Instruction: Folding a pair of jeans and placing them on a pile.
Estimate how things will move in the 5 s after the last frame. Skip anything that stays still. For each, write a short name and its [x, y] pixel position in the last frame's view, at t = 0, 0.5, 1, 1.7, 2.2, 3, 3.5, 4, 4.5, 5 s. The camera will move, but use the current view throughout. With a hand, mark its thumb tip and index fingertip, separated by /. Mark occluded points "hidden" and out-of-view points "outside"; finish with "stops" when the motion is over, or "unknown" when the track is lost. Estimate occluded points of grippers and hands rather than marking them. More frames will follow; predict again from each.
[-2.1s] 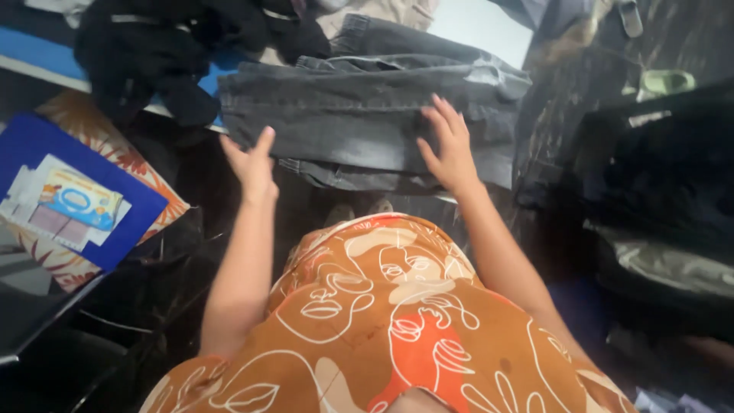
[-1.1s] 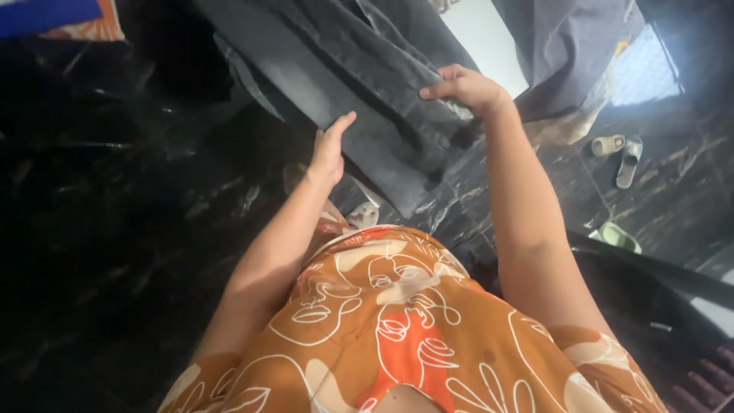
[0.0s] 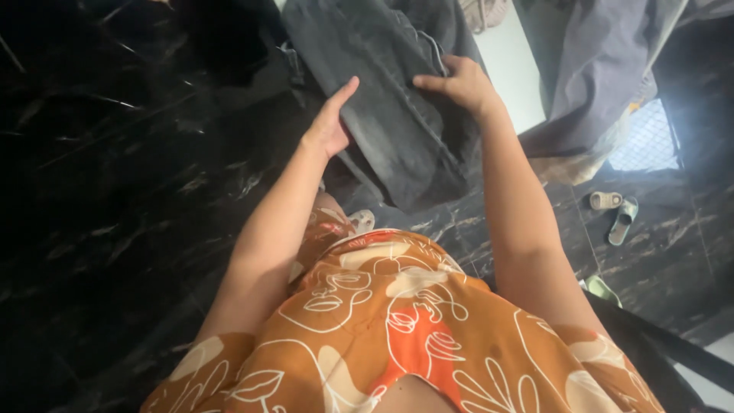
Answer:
dark grey jeans: [384, 92] [332, 20] outside outside outside [357, 38] [364, 59] [368, 54] [360, 58] [368, 64]
left hand: [352, 81]/[373, 86] [322, 47]/[326, 30] outside outside outside [363, 99]/[355, 97] [364, 89]/[388, 93] [320, 22]/[333, 18] outside outside
right hand: [416, 85]/[434, 72] outside outside outside outside [421, 86]/[423, 69] [449, 78]/[447, 80] [451, 110]/[451, 109] [449, 136]/[455, 134] [453, 125]/[468, 110]

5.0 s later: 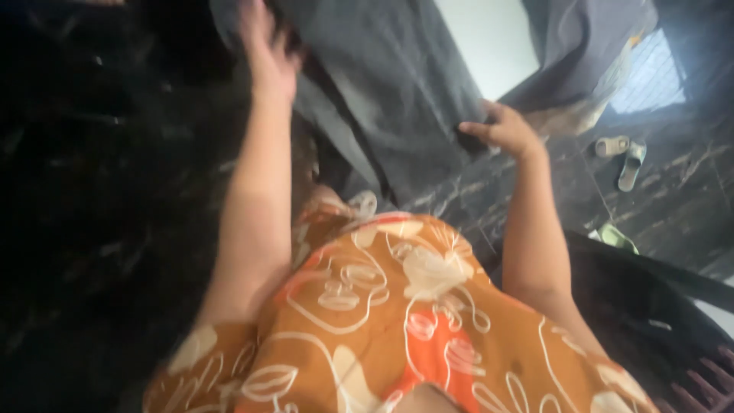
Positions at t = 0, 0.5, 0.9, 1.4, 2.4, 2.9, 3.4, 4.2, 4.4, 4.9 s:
dark grey jeans: [367, 80] [371, 73] [382, 51] [366, 74] [343, 55] [333, 62] [326, 56] [356, 64] [419, 56] [377, 66]
left hand: [253, 9]/outside [325, 9]/outside [401, 81]/[408, 32] [387, 80]/[385, 28] [305, 60]/[273, 40] [259, 41]/[278, 41] [289, 64]/[254, 44] [365, 54]/[386, 24] [303, 43]/[272, 6] [266, 83]/[248, 66]
right hand: [463, 129]/[475, 108] [443, 114]/[451, 74] [438, 145]/[455, 111] [493, 109]/[495, 98] [321, 99]/[321, 20] [283, 116]/[277, 57] [333, 115]/[315, 75] [429, 81]/[469, 4] [535, 74]/[569, 24] [347, 90]/[333, 55]

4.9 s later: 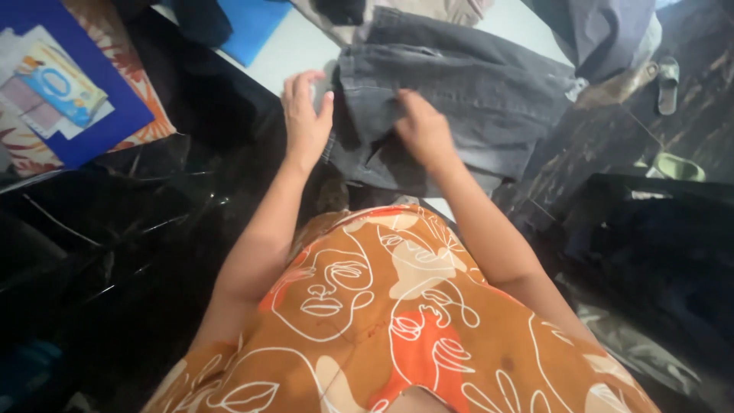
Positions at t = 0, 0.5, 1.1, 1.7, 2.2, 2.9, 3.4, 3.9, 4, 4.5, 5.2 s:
dark grey jeans: [442, 106] [435, 102] [441, 105] [442, 98] [449, 101] [465, 104] [459, 102] [496, 110] [488, 109] [461, 106] [425, 102]
left hand: [336, 97]/[323, 77] [376, 118]/[359, 102] [352, 105]/[347, 88] [368, 100]/[359, 86] [396, 74]/[396, 50] [398, 52]/[389, 27] [429, 89]/[441, 55] unknown
right hand: [406, 119]/[402, 86] [484, 78]/[487, 71] [391, 132]/[403, 88] [520, 88]/[505, 70] [448, 104]/[453, 91] [541, 121]/[539, 104] [570, 128]/[589, 105] [612, 169]/[633, 156] [604, 156]/[627, 142] [559, 108]/[577, 95] [510, 108]/[519, 91]

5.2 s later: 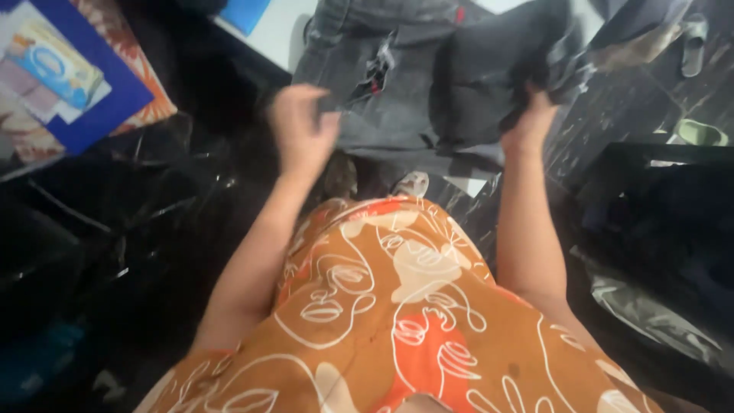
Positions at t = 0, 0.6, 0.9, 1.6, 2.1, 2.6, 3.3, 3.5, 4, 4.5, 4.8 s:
dark grey jeans: [436, 80] [448, 98] [440, 88] [433, 94] [428, 86] [434, 86] [418, 87] [411, 85] [415, 82] [496, 99] [463, 117]
left hand: [337, 125]/[323, 95] [417, 150]/[426, 142] [342, 56]/[364, 66] [408, 114]/[416, 69] [497, 124]/[528, 91] [515, 150]/[546, 100] [475, 125]/[479, 86] [416, 89]/[427, 77] [432, 130]/[451, 72] [454, 126]/[459, 81] [423, 82]/[417, 57]
right hand: [526, 82]/[536, 64] [639, 96]/[639, 65] [457, 113]/[470, 70] [509, 130]/[530, 106] [564, 136]/[534, 131] [541, 164]/[552, 133] [502, 149]/[542, 72] [441, 140]/[478, 74] [486, 126]/[524, 90] [543, 134]/[595, 85] [430, 178]/[458, 107]

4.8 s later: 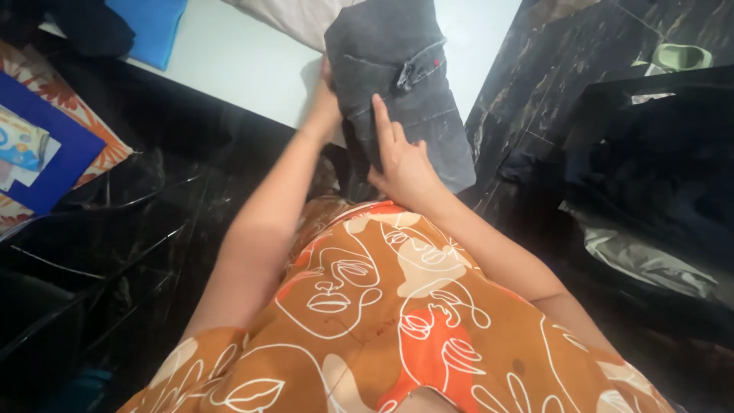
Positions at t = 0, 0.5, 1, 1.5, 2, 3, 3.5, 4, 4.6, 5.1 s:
dark grey jeans: [399, 103] [389, 111] [382, 107] [388, 99] [387, 100] [377, 102] [367, 97] [293, 49] [136, 18] [97, 27]
left hand: [354, 73]/[344, 47] [374, 73]/[329, 17] [377, 92]/[368, 77] [385, 108]/[381, 102] [383, 80]/[379, 67] [365, 132]/[334, 96] [340, 122]/[345, 107] [272, 91]/[283, 78] [107, 56]/[127, 38] [68, 63]/[81, 45]
right hand: [375, 175]/[383, 99] [362, 183]/[352, 144] [413, 116]/[408, 90] [414, 79]/[409, 62] [406, 66]/[404, 55] [412, 100]/[435, 52] [401, 88]/[401, 45] outside outside outside

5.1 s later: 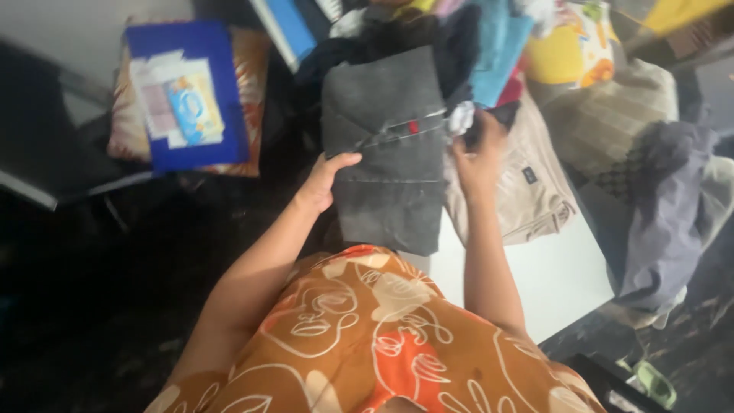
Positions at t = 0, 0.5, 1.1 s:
dark grey jeans: [384, 151] [452, 255] [478, 267]
left hand: [353, 158]/[360, 147] [423, 246]/[431, 235] [453, 277]/[461, 271]
right hand: [455, 140]/[477, 113] [485, 297]/[481, 254] [507, 334]/[496, 311]

